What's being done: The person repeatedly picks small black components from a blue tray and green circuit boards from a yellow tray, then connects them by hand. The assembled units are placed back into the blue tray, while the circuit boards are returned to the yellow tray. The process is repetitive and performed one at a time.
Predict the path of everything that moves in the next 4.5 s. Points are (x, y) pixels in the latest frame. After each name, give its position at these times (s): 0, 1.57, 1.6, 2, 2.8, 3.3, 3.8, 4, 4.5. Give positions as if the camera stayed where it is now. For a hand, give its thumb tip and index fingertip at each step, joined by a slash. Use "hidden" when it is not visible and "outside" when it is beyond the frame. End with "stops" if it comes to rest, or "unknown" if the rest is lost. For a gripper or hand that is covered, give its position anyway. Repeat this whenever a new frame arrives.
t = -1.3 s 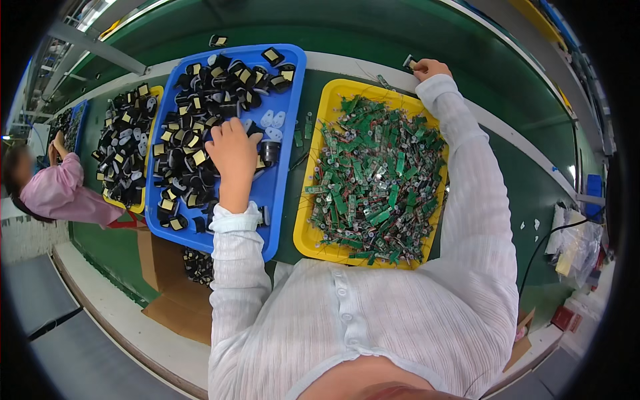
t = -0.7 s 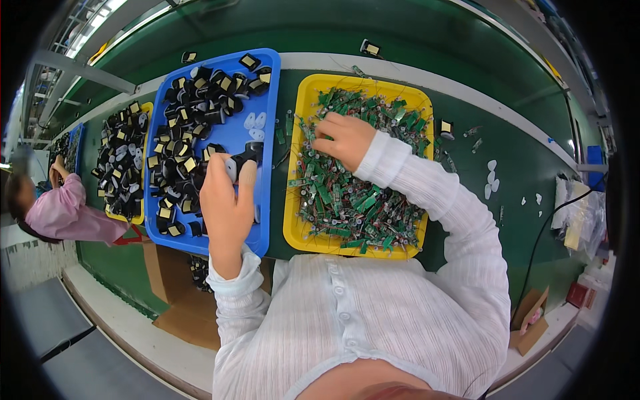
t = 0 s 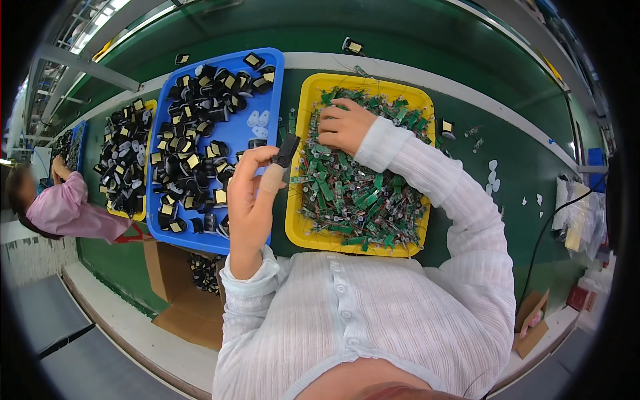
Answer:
black component with yellow pad: (285, 156) (381, 161) (381, 161) (378, 162) (380, 172) (386, 173) (364, 209) (367, 205) (373, 203)
green circuit board with wires: hidden (385, 184) (385, 184) (379, 190) (375, 192) (380, 196) (380, 200) stops
left hand: (277, 168)/(280, 156) (369, 197)/(364, 166) (371, 197)/(365, 166) (368, 193)/(361, 171) (359, 195)/(362, 175) (374, 203)/(368, 173) (355, 204)/(363, 170) (360, 202)/(361, 167) (364, 201)/(365, 168)
right hand: (333, 143)/(323, 138) (391, 187)/(397, 175) (391, 188)/(397, 176) (382, 199)/(387, 186) (379, 201)/(385, 188) (385, 203)/(388, 186) (388, 215)/(384, 197) stops

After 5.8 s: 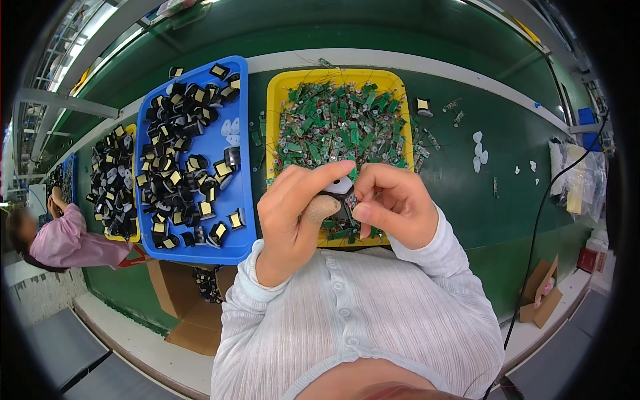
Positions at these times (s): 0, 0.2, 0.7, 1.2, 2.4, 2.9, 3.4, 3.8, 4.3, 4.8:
black component with yellow pad: (339, 197) (329, 188) (304, 208) (247, 204) (277, 43) stops
green circuit board with wires: (352, 198) (349, 192) (342, 206) (316, 201) hidden hidden hidden hidden hidden hidden
black component with yellow pad: hidden hidden hidden hidden (209, 177) (213, 197) (270, 179) (350, 176) (344, 170) (347, 178)
green circuit board with wires: hidden hidden hidden hidden hidden hidden (338, 181) (357, 194) (346, 199) (346, 207)
left hand: (341, 202)/(340, 166) (346, 210)/(346, 162) (322, 219)/(341, 176) (308, 210)/(302, 173) (221, 171)/(205, 168) (221, 192)/(213, 185) (280, 193)/(271, 160) (344, 209)/(342, 177) (349, 210)/(334, 180) (351, 220)/(339, 190)
right hand: (354, 209)/(354, 204) (353, 213)/(359, 201) (352, 221)/(354, 210) (325, 209)/(323, 199) (338, 109)/(365, 121) (299, 193)/(317, 177) (344, 196)/(342, 182) (353, 203)/(357, 192) (350, 206)/(357, 191) (353, 212)/(355, 200)

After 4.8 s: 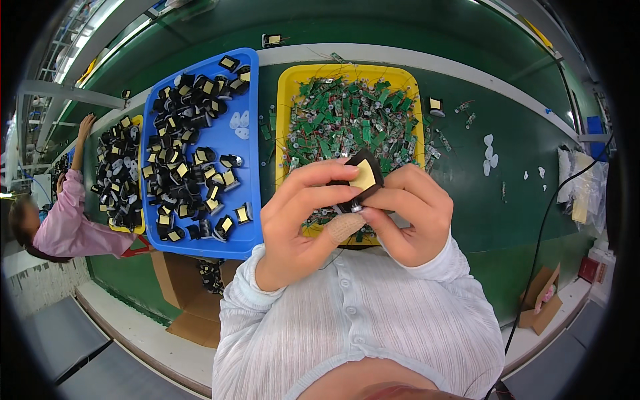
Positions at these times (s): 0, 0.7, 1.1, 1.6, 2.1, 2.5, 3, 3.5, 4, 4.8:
black component with yellow pad: (361, 178) (356, 186) (353, 185) (347, 183) (344, 212) (342, 201) (347, 198) (328, 191) (343, 32) (333, 36)
green circuit board with wires: (358, 208) hidden hidden (355, 215) (369, 206) (363, 197) (361, 197) (346, 201) (364, 36) hidden
left hand: (363, 221)/(353, 190) (339, 208)/(343, 190) (339, 213)/(338, 190) (347, 211)/(337, 179) (348, 219)/(353, 176) (352, 210)/(348, 165) (360, 218)/(357, 157) (342, 205)/(335, 153) (244, 167)/(229, 158) (232, 159)/(221, 154)
right hand: (365, 213)/(367, 201) (355, 219)/(359, 203) (360, 215)/(352, 205) (363, 221)/(357, 214) (383, 228)/(384, 211) (372, 216)/(373, 201) (367, 218)/(372, 210) (358, 207)/(356, 194) (358, 38)/(358, 34) (355, 131)/(356, 123)

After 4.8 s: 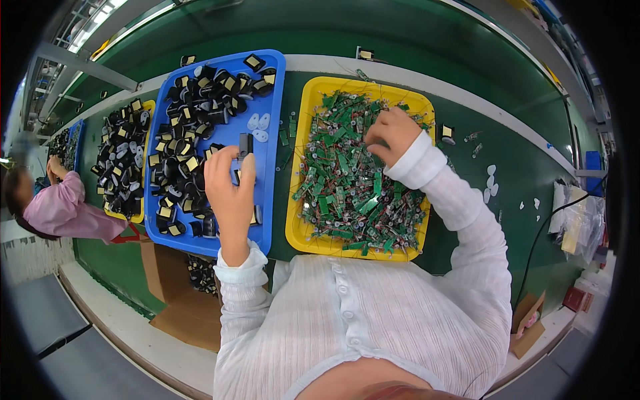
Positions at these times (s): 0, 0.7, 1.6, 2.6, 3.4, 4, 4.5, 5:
black component with yellow pad: (245, 152) (335, 161) (375, 177) (383, 183) (384, 189) (385, 190) (363, 212) (370, 211)
green circuit board with wires: hidden (370, 163) (378, 202) (388, 210) (380, 214) (380, 210) (389, 219) (392, 206)
left hand: (251, 160)/(240, 153) (340, 189)/(328, 166) (370, 205)/(364, 183) (385, 227)/(369, 193) (379, 222)/(371, 197) (374, 223)/(373, 192) (365, 218)/(365, 180) (369, 215)/(370, 182)
right hand: (372, 148)/(374, 141) (371, 175)/(373, 161) (381, 209)/(388, 194) (388, 218)/(393, 214) (380, 217)/(392, 210) (378, 220)/(383, 210) (396, 231)/(400, 217) (402, 222)/(398, 206)

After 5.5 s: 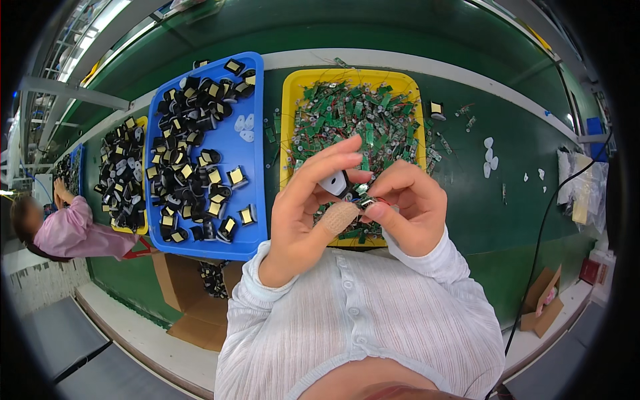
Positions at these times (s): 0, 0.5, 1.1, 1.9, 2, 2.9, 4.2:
black component with yellow pad: (340, 186) (336, 198) (352, 196) (361, 199) (362, 200) (363, 187) (335, 34)
left hand: (352, 208)/(353, 155) (347, 213)/(354, 180) (348, 208)/(351, 160) (355, 205)/(361, 165) (354, 205)/(362, 166) (345, 201)/(363, 158) (215, 141)/(204, 135)
right hand: (367, 210)/(373, 194) (362, 215)/(367, 199) (382, 205)/(382, 191) (378, 210)/(378, 204) (377, 210)/(377, 204) (367, 208)/(373, 198) (361, 45)/(362, 40)

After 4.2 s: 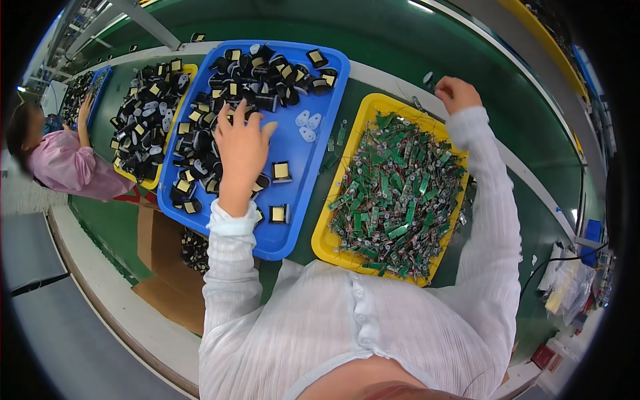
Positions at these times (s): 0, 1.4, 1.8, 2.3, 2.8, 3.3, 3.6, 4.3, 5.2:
black component with yellow pad: (431, 80) (437, 93) stops
black component with yellow pad: hidden (246, 116) (309, 157) (428, 214) (431, 211) (430, 213) (434, 220) (425, 215) (418, 235)
green circuit board with wires: hidden hidden hidden (443, 228) (441, 243) (433, 246) (425, 248) (422, 239) (432, 242)
left hand: (271, 127)/(260, 116) (256, 120)/(240, 114) (308, 175)/(301, 157) (414, 236)/(423, 209) (423, 253)/(420, 217) (420, 248)/(418, 218) (416, 246)/(419, 220) (413, 242)/(414, 219) (417, 245)/(427, 210)
right hand: (438, 94)/(440, 90) (360, 199)/(359, 191) (343, 202)/(336, 190) (453, 233)/(455, 220) (436, 251)/(462, 256) (423, 253)/(451, 261) (415, 259)/(441, 264) (422, 250)/(429, 239) (436, 255)/(439, 239)

